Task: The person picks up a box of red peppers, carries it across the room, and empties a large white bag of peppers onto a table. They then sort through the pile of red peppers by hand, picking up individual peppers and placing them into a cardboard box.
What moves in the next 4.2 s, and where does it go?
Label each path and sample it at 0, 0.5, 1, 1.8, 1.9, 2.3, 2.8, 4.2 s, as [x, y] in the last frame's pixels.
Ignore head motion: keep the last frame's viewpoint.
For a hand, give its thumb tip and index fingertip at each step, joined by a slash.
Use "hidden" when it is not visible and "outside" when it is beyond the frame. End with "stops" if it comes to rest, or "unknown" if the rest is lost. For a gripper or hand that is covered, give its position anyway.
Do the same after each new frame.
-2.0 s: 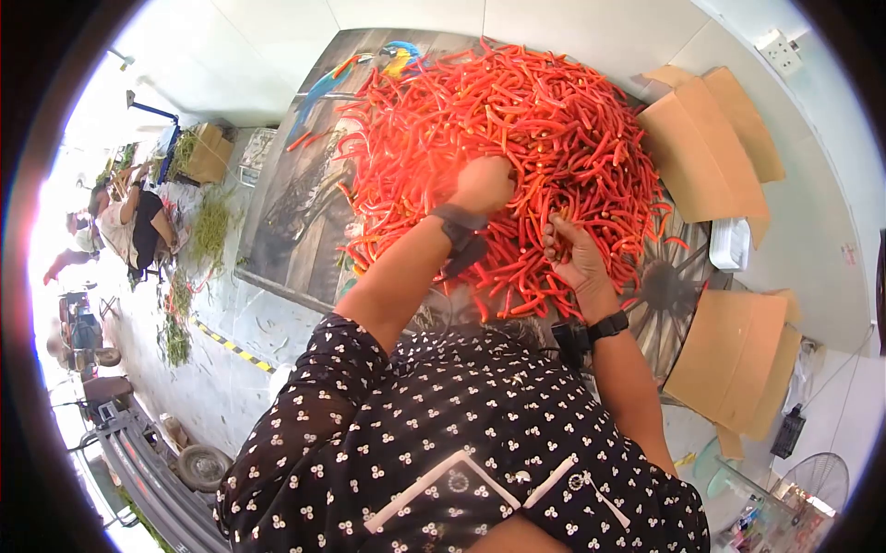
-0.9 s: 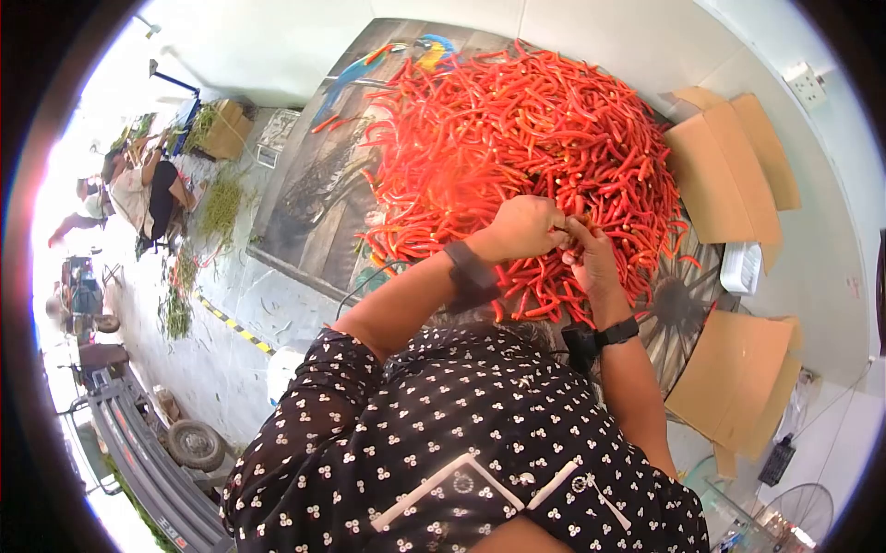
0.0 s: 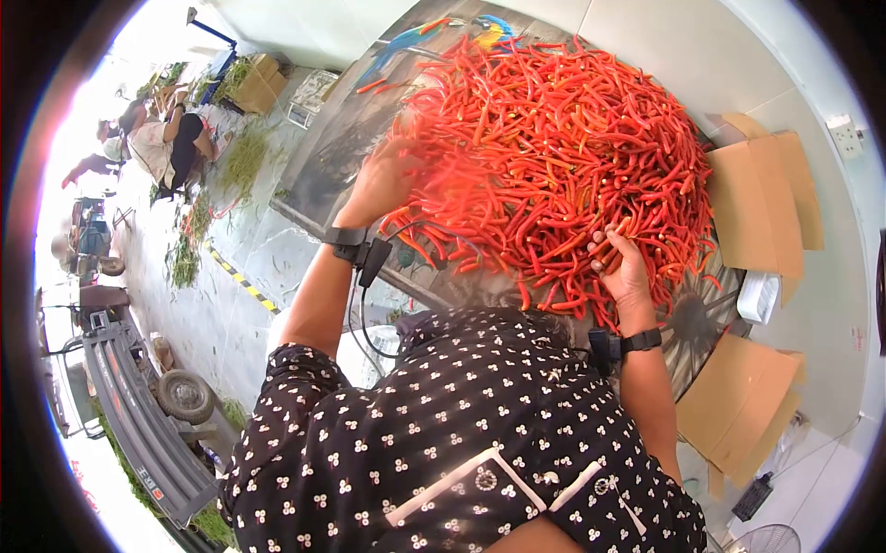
left hand: [416, 178]/[425, 168] [454, 242]/[464, 235] [456, 266]/[469, 258] [498, 143]/[508, 117] [543, 121]/[548, 93] [617, 113]/[620, 94] [547, 188]/[575, 164] [568, 165]/[566, 158]
right hand: [613, 230]/[610, 230] [595, 227]/[591, 235] [592, 228]/[587, 235] [606, 222]/[598, 233] [610, 225]/[603, 236] [609, 228]/[605, 239] [614, 238]/[608, 245] [600, 190]/[606, 174]

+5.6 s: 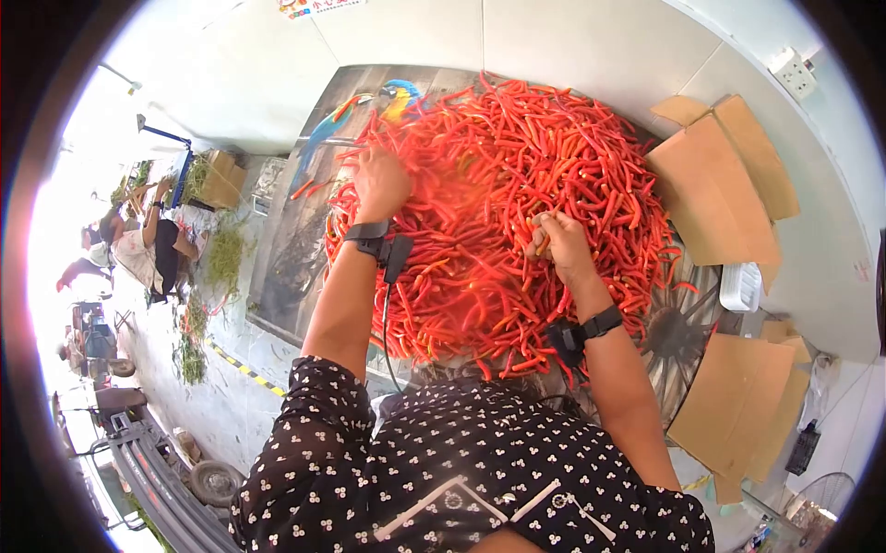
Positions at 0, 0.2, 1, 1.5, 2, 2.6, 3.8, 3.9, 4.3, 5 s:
large pile of red chili peppers: [498, 224] [498, 224] [498, 224] [498, 224] [498, 224] [504, 230] [515, 241] [517, 245] [535, 253] [538, 252]
handful of chili peppers: [540, 238] [538, 237] [521, 244] [529, 244] [522, 258] [728, 335] hidden hidden hidden hidden
handful of chili peppers: hidden hidden hidden hidden hidden hidden [609, 326] [621, 337] [643, 347] [615, 318]
left hand: [408, 170]/[404, 166] [445, 166]/[444, 158] [489, 209]/[498, 209] [395, 180]/[393, 178] [502, 226]/[500, 225] [511, 280]/[525, 251] [458, 291]/[464, 276] [474, 294]/[483, 276] [585, 322]/[599, 314] [543, 336]/[551, 325]
right hand: [543, 214]/[531, 220] [540, 214]/[527, 221] [518, 226]/[506, 226] [521, 229]/[513, 230] [522, 238]/[506, 236] [731, 328]/[725, 310] [598, 332]/[605, 328] [615, 334]/[610, 327] [650, 332]/[644, 332] [602, 316]/[610, 327]

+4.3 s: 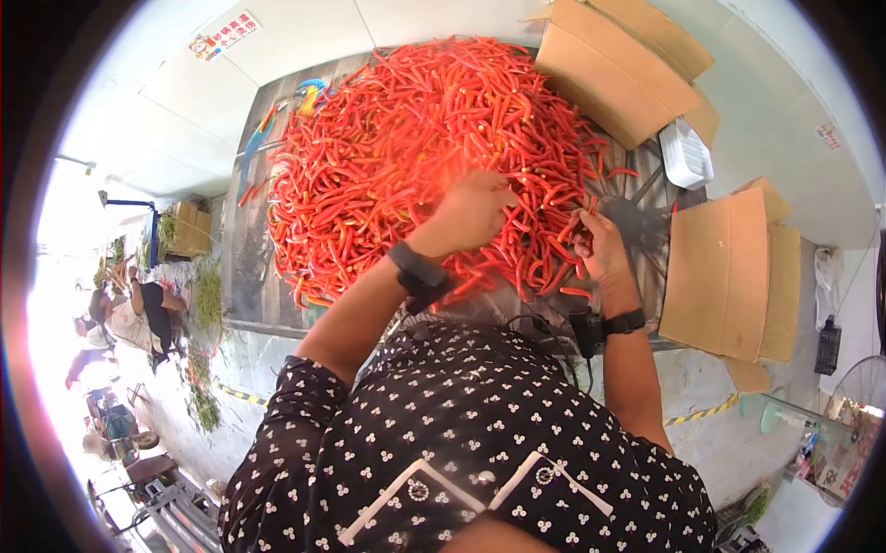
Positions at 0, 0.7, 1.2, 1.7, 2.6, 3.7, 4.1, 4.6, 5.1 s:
handful of chili peppers: [581, 229] [546, 214] [549, 220] [523, 240] [579, 197] [571, 145] [545, 149] [583, 148] [552, 114]
left hand: [498, 213]/[511, 202] [466, 243]/[471, 230] [476, 244]/[481, 235] [492, 240]/[510, 231] [507, 204]/[515, 163] [517, 224]/[530, 202] [512, 233]/[525, 213] [516, 218]/[523, 201] [493, 162]/[493, 155]
right hand: [583, 212]/[576, 214] [532, 215]/[546, 225] [554, 208]/[549, 214] [522, 250]/[527, 243] [590, 174]/[578, 177] [558, 147]/[564, 151] [542, 158]/[547, 148] [572, 153]/[581, 156] [544, 116]/[554, 112]

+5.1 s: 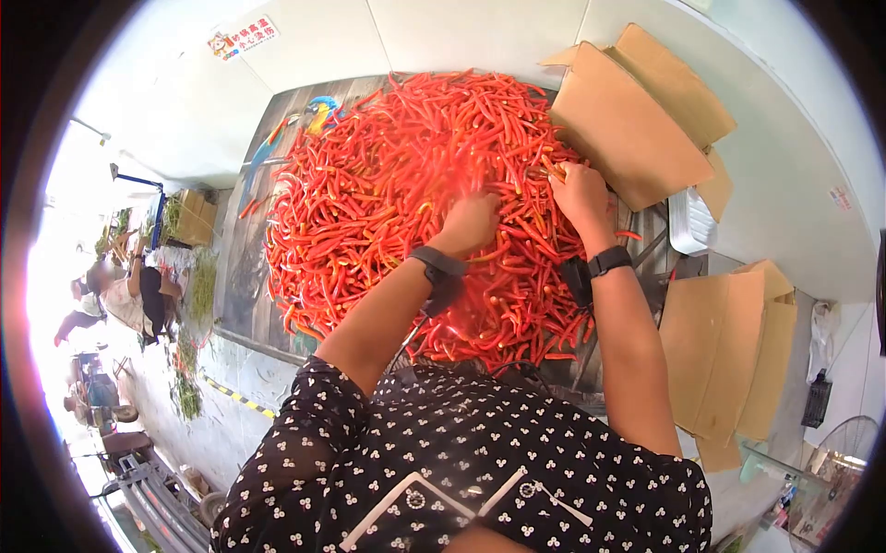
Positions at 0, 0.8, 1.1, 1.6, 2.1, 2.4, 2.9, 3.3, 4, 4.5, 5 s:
handful of chili peppers: [559, 173] [787, 311] [612, 252] [635, 305] [612, 257] [558, 223] [559, 245] [732, 139] hidden hidden hidden
left hand: [493, 215]/[494, 207] [508, 233]/[514, 241] [530, 259]/[535, 261] [493, 290]/[508, 265] [449, 291]/[454, 276] [452, 292]/[459, 278] [458, 306]/[463, 292] [462, 312]/[467, 297] [467, 272]/[463, 261] [386, 263]/[380, 252] [454, 290]/[452, 283]
right hand: [551, 174]/[562, 170] [799, 294]/[795, 276] [610, 249]/[602, 255] [644, 275]/[640, 286] [591, 263]/[601, 260] [544, 230]/[562, 229] [545, 239]/[547, 245] [729, 118]/[719, 118] [494, 238]/[490, 225] [507, 268]/[507, 261] [504, 270]/[513, 266]

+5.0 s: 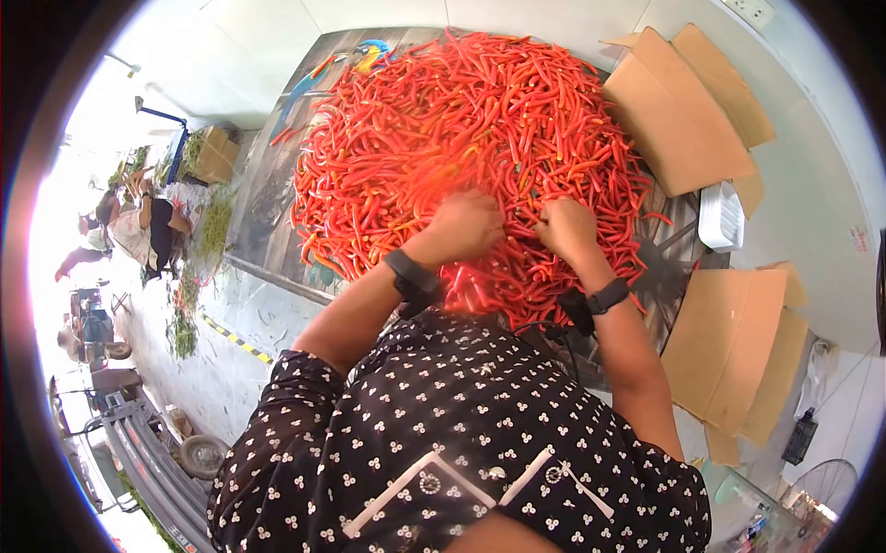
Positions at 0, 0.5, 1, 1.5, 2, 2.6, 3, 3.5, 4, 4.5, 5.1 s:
handful of chili peppers: [541, 214] [577, 219] [537, 258] [542, 245] [502, 239] [535, 243] [525, 248] [541, 240] [560, 230] [528, 233] [540, 234]
left hand: [493, 233]/[492, 227] [489, 228]/[497, 219] [481, 217]/[487, 213] [476, 217]/[482, 209] [465, 215]/[464, 206] [507, 244]/[509, 233] [470, 264]/[477, 257] [447, 233]/[445, 229] [480, 225]/[482, 231] [509, 225]/[510, 230] [411, 224]/[407, 212]
right hand: [543, 225]/[552, 223] [581, 224]/[574, 207] [533, 261]/[538, 260] [540, 255]/[541, 245] [497, 248]/[507, 237] [532, 220]/[526, 224] [516, 256]/[511, 254] [488, 303]/[491, 297] [546, 202]/[554, 214] [533, 200]/[525, 208] [543, 208]/[540, 218]

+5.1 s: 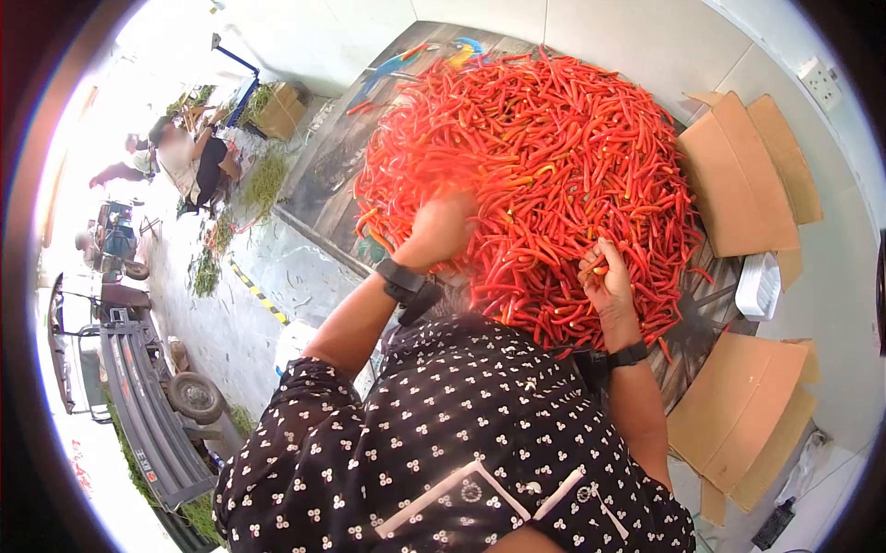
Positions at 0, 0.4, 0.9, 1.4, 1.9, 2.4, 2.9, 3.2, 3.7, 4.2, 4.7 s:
handful of chili peppers: [597, 263] [589, 266] [542, 239] [568, 258] [579, 258] [567, 252] [682, 215] [831, 153] hidden hidden hidden
left hand: [479, 224]/[477, 211] [466, 222]/[464, 213] [512, 224]/[512, 233] [435, 252]/[433, 227] [509, 197]/[517, 199] [536, 202]/[549, 207] [567, 193]/[573, 182] [570, 157]/[571, 153] [551, 177]/[548, 171] [587, 63]/[576, 48] [610, 102]/[605, 91]
right hand: [605, 239]/[600, 248] [590, 242]/[589, 247] [541, 212]/[533, 213] [568, 233]/[565, 237] [580, 233]/[577, 234] [566, 228]/[562, 225] [675, 189]/[677, 198] [825, 130]/[826, 135] [669, 139]/[678, 129] [646, 115]/[665, 117] [627, 112]/[622, 111]

